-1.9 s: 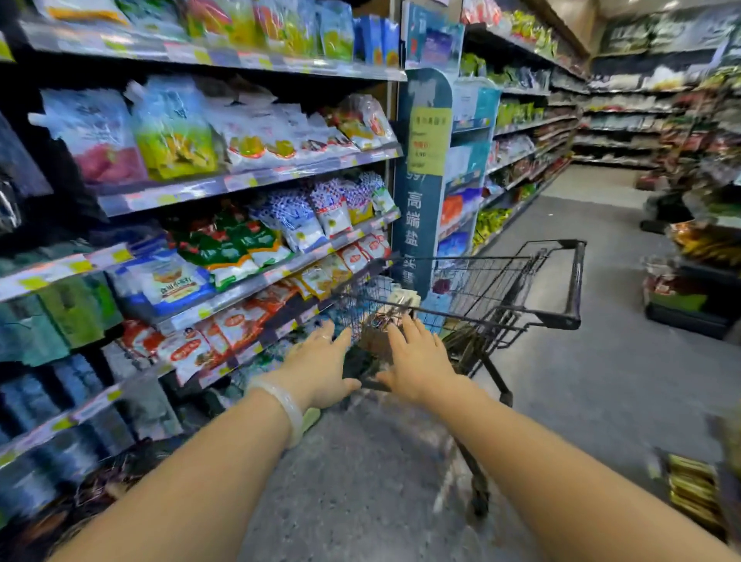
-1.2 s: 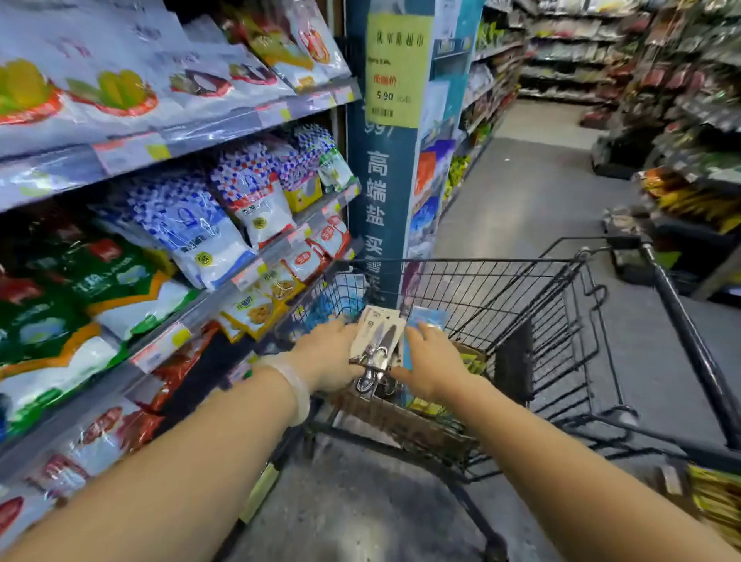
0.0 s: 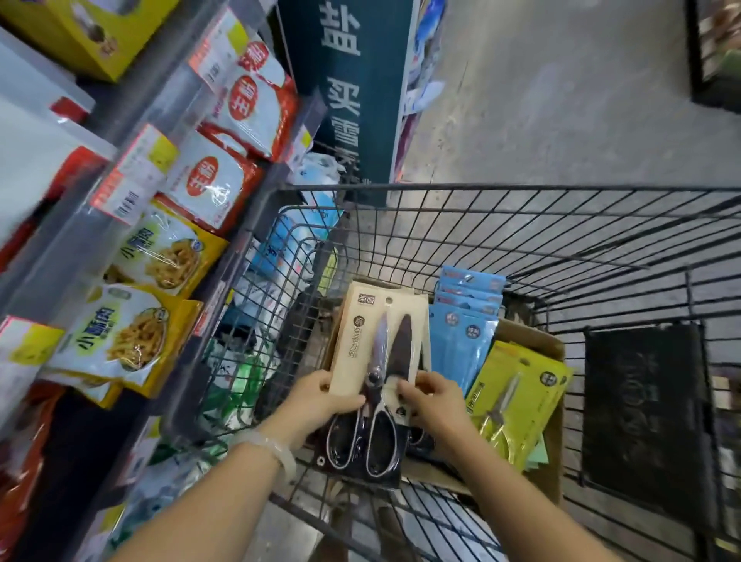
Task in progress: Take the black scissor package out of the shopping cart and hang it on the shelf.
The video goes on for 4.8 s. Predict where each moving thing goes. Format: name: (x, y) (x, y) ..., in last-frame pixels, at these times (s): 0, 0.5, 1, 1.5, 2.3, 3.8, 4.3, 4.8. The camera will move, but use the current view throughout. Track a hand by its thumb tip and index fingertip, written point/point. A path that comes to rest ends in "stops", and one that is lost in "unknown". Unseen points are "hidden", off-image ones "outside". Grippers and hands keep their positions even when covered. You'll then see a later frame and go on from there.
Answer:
black scissors on beige card: (373, 382) (310, 355) (302, 344) (85, 554) hidden hidden hidden hidden
black scissors on beige card: hidden (376, 366) (379, 375) (229, 517) hidden hidden hidden hidden
left hand: (363, 403)/(348, 387) (307, 376)/(299, 356) (305, 363)/(296, 344) outside/(89, 539) unknown
right hand: (398, 381)/(399, 390) (370, 387)/(385, 379) (415, 361)/(416, 377) (336, 380)/(328, 382) unknown

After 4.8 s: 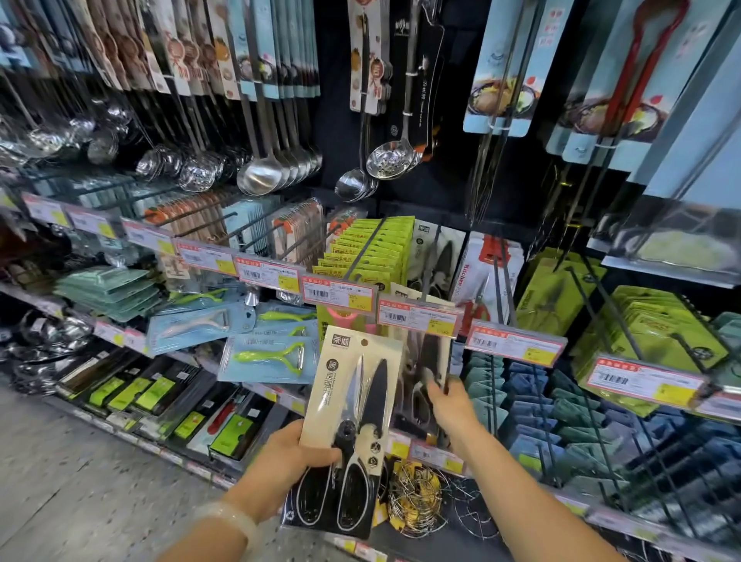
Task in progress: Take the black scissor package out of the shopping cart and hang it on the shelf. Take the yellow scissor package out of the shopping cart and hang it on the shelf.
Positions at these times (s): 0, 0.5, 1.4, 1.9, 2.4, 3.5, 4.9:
black scissors on beige card: (345, 431) (390, 416) (404, 375) (402, 381) (407, 343) hidden hidden
black scissors on beige card: (419, 365) (430, 268) (430, 268) (430, 268) (430, 268) hidden hidden
left hand: (340, 462)/(336, 435) (384, 441)/(372, 412) (396, 404)/(387, 374) (390, 408)/(379, 387) (404, 422)/(378, 377) unknown
right hand: (427, 375)/(435, 375) (405, 422)/(407, 411) (421, 387)/(421, 376) (419, 396)/(417, 381) (437, 416)/(462, 401) unknown

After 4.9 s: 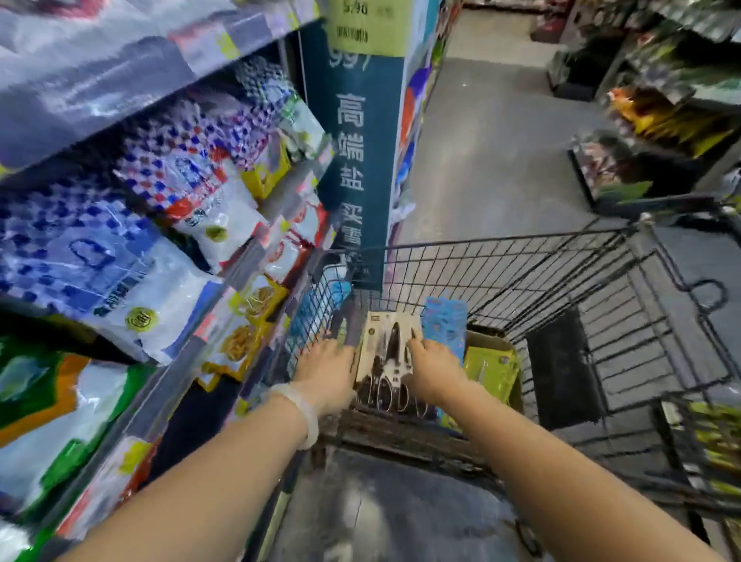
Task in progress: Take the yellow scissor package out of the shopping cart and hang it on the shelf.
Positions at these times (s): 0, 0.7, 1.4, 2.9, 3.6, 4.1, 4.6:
black scissors on beige card: (384, 359) (380, 359) (357, 339) (173, 502) hidden hidden hidden
black scissors on beige card: hidden (410, 354) (392, 354) (251, 445) hidden hidden hidden
left hand: (358, 387)/(349, 342) (365, 354)/(361, 341) (356, 342)/(354, 345) (188, 532)/(168, 518) unknown
right hand: (404, 374)/(411, 346) (399, 359)/(399, 361) (395, 360)/(404, 366) (264, 409)/(256, 408) unknown

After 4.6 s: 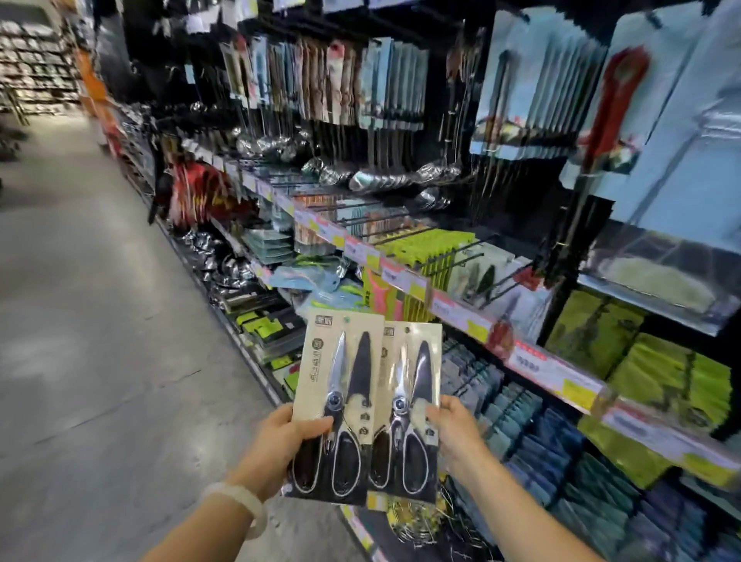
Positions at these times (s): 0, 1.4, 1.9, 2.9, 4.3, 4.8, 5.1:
black scissors on beige card: (336, 406) (349, 337) (390, 331) (437, 274) hidden hidden hidden
black scissors on beige card: (405, 414) (364, 224) (364, 224) hidden hidden hidden hidden
left hand: (331, 425)/(325, 412) (339, 350)/(347, 344) (375, 339)/(377, 325) (425, 419)/(448, 367) unknown
right hand: (423, 405)/(423, 406) (359, 335)/(366, 337) (396, 332)/(397, 322) (433, 432)/(470, 416) unknown

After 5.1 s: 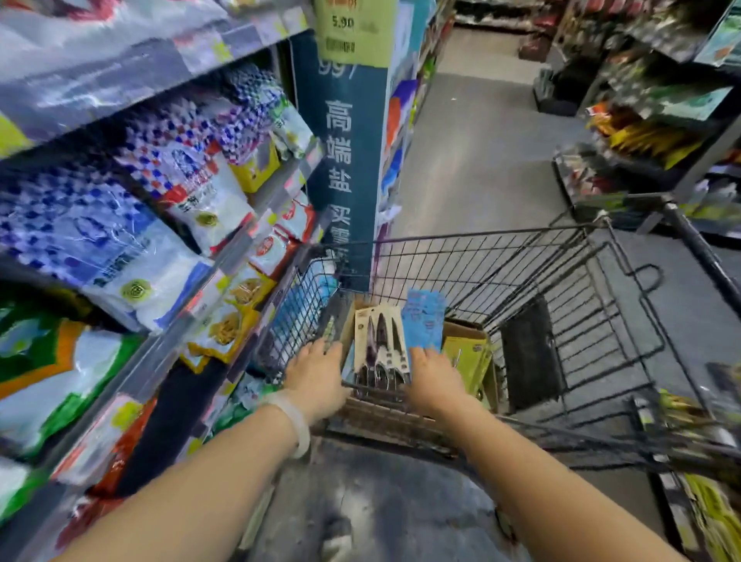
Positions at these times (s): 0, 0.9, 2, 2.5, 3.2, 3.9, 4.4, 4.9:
black scissors on beige card: (377, 345) (371, 354) (335, 346) (334, 316) (237, 374) hidden hidden hidden
black scissors on beige card: hidden (397, 343) (384, 351) (386, 327) (308, 327) hidden hidden hidden
left hand: (352, 383)/(337, 335) (366, 346)/(356, 335) (337, 347)/(325, 346) (335, 321)/(325, 317) (257, 395)/(242, 401) unknown
right hand: (405, 381)/(411, 355) (390, 355)/(391, 359) (392, 367)/(404, 367) (394, 345)/(399, 340) (333, 349)/(313, 328) unknown

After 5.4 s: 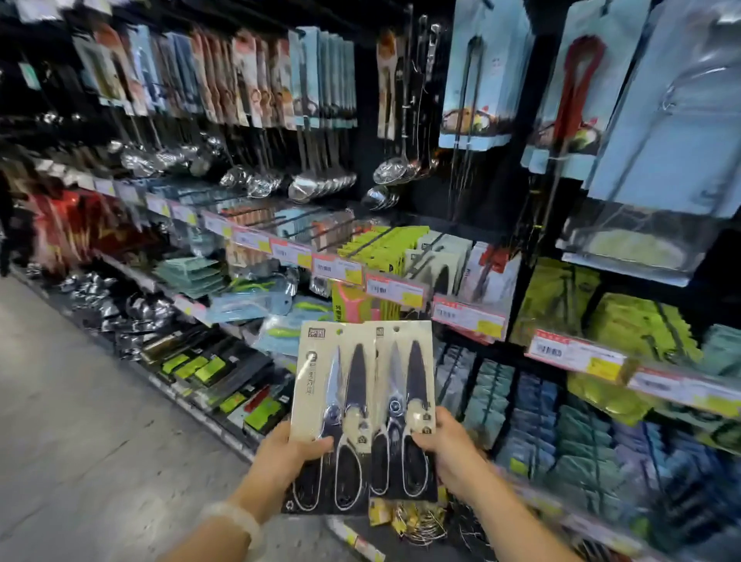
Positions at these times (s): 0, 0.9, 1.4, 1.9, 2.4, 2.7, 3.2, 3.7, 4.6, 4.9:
black scissors on beige card: (331, 417) (321, 378) (363, 380) (385, 349) (393, 338) (395, 337) (402, 318) hidden hidden hidden
black scissors on beige card: (404, 411) (407, 340) (423, 264) (423, 264) (423, 264) (423, 264) (423, 264) hidden hidden hidden
left hand: (335, 445)/(320, 434) (315, 403)/(311, 387) (356, 404)/(347, 388) (377, 370)/(369, 353) (383, 361)/(379, 346) (385, 361)/(378, 348) (409, 416)/(410, 364) outside unknown
right hand: (408, 438)/(408, 415) (412, 378)/(423, 370) (381, 387)/(385, 381) (406, 357)/(408, 346) (412, 350)/(416, 343) (411, 348)/(426, 339) (430, 418)/(457, 388) outside unknown

